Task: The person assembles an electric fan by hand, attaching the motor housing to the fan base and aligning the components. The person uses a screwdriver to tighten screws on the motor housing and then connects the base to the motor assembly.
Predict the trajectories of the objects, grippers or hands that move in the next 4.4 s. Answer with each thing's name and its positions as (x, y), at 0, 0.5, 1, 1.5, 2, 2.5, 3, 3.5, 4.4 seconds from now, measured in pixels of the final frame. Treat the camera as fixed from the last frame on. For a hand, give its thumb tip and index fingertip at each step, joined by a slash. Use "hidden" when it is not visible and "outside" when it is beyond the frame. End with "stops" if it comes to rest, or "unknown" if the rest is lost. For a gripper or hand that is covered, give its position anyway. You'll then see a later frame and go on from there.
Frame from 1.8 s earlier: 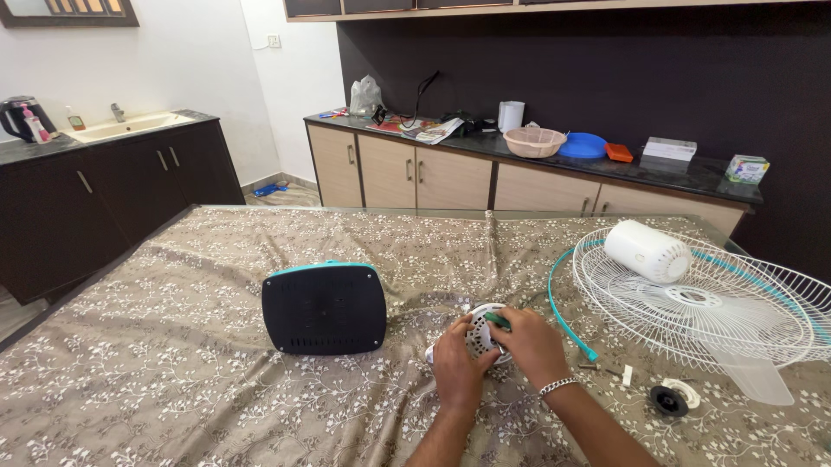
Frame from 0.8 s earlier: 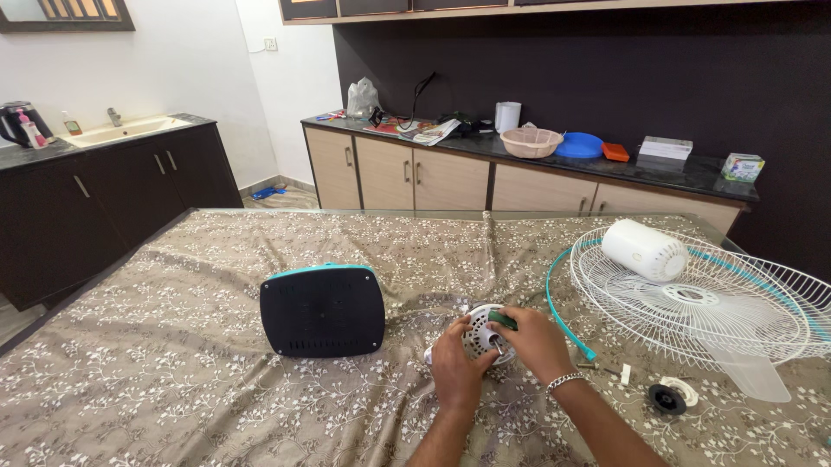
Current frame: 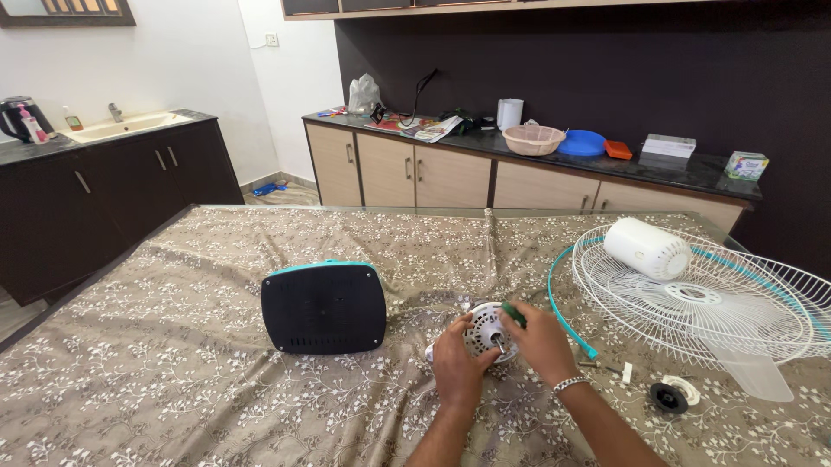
green-handled screwdriver: (512, 314) (527, 322) (516, 348) (516, 351) (517, 350) (517, 349) (507, 340) hidden hidden
left hand: (502, 351)/(469, 323) (499, 353)/(487, 342) (499, 351)/(486, 344) (500, 353)/(485, 347) (501, 353)/(484, 348) (501, 354)/(485, 348) (500, 350)/(485, 346) (492, 347)/(481, 334) (491, 349)/(490, 345)
right hand: (500, 316)/(508, 314) (517, 330)/(519, 319) (511, 354)/(516, 339) (511, 355)/(514, 339) (513, 354)/(513, 338) (514, 353)/(513, 335) (506, 353)/(498, 329) (499, 358)/(488, 335) (497, 360)/(490, 332)

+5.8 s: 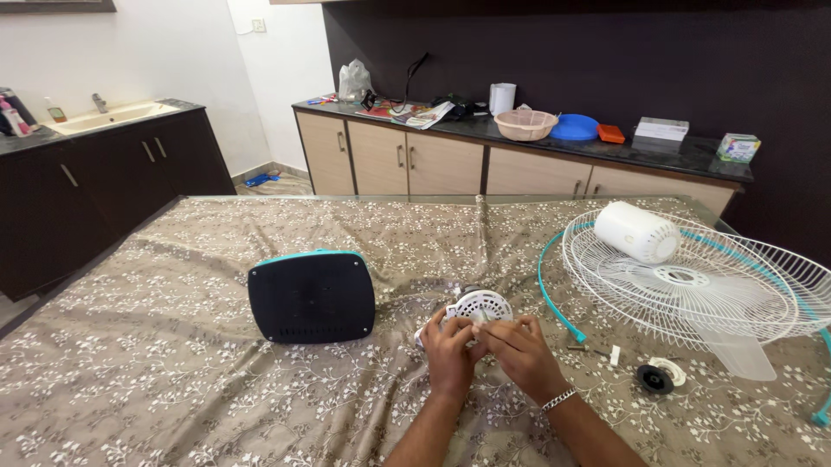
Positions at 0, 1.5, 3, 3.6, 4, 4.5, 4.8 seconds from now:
green-handled screwdriver: hidden hidden hidden (536, 306) (513, 344) (508, 327) (509, 330)
left hand: (486, 341)/(479, 328) (490, 343)/(480, 330) (486, 342)/(479, 332) (494, 349)/(483, 327) (491, 340)/(456, 308) (478, 356)/(455, 299) (474, 344)/(453, 295)
right hand: (492, 345)/(476, 327) (494, 344)/(480, 327) (489, 347)/(472, 333) (527, 312)/(524, 299) (495, 361)/(492, 338) (499, 330)/(497, 317) (496, 330)/(495, 317)

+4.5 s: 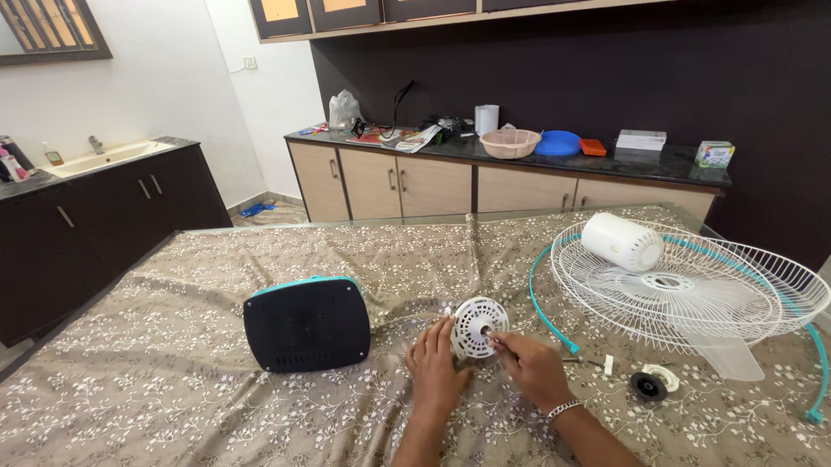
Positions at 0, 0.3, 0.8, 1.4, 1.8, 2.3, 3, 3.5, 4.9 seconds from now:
green-handled screwdriver: (503, 345) (504, 348) (510, 346) (566, 332) (595, 367) (585, 362) (513, 369) (517, 382) (517, 382)
left hand: (476, 376)/(449, 320) (471, 364)/(448, 316) (475, 363)/(453, 315) (474, 361)/(451, 313) (470, 358)/(455, 310) (471, 357)/(448, 312) (466, 363)/(450, 316) (467, 365)/(454, 316) (473, 361)/(460, 314)
right hand: (494, 348)/(492, 336) (491, 349)/(489, 336) (491, 342)/(489, 333) (548, 336)/(549, 336) (589, 392)/(595, 381) (586, 380)/(588, 379) (507, 373)/(510, 365) (507, 358)/(512, 349) (481, 347)/(483, 341)

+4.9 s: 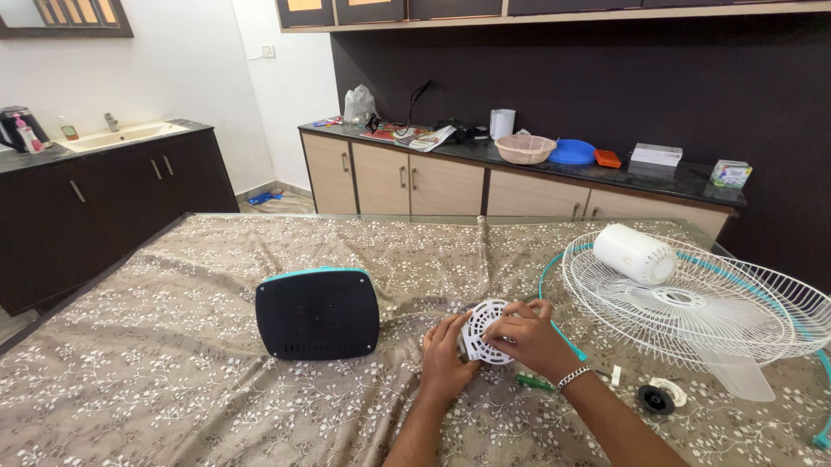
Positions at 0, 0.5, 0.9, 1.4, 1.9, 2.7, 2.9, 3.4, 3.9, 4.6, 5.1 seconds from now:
green-handled screwdriver: (530, 381) (530, 381) (530, 381) (530, 381) (530, 381) (530, 381) (530, 381) (530, 381) (530, 381) (525, 376) (525, 344)
right hand: (488, 346)/(490, 341) (491, 352)/(489, 344) (490, 352)/(490, 342) (489, 350)/(493, 343) (490, 349)/(492, 335) (486, 343)/(485, 336) (490, 341)/(485, 333) (488, 341)/(485, 335) (500, 347)/(506, 335) (527, 387)/(521, 379) (528, 348)/(523, 339)

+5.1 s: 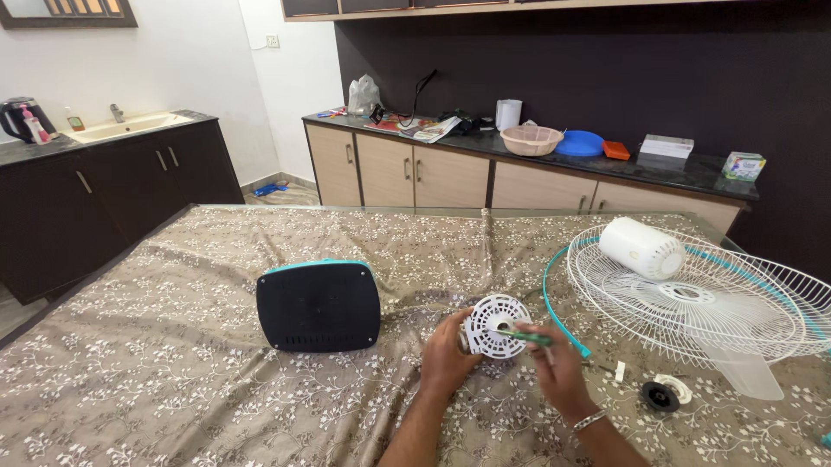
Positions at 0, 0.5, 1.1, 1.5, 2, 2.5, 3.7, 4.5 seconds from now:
white perforated fan motor housing: (497, 326) (499, 329) (498, 329) (499, 328) (499, 329) (498, 333) (505, 346) (500, 342)
green-handled screwdriver: (527, 337) (513, 343) (513, 343) (512, 343) (510, 343) (506, 358) hidden (515, 366)
left hand: (483, 358)/(470, 312) (485, 359)/(471, 311) (484, 359)/(472, 313) (484, 360)/(471, 313) (483, 358)/(472, 313) (485, 354)/(468, 316) (488, 366)/(476, 328) (481, 374)/(475, 312)
right hand: (530, 341)/(525, 331) (511, 350)/(512, 338) (518, 356)/(505, 334) (519, 354)/(506, 332) (513, 357)/(505, 331) (496, 369)/(480, 355) (498, 379)/(494, 370) (496, 381)/(491, 363)

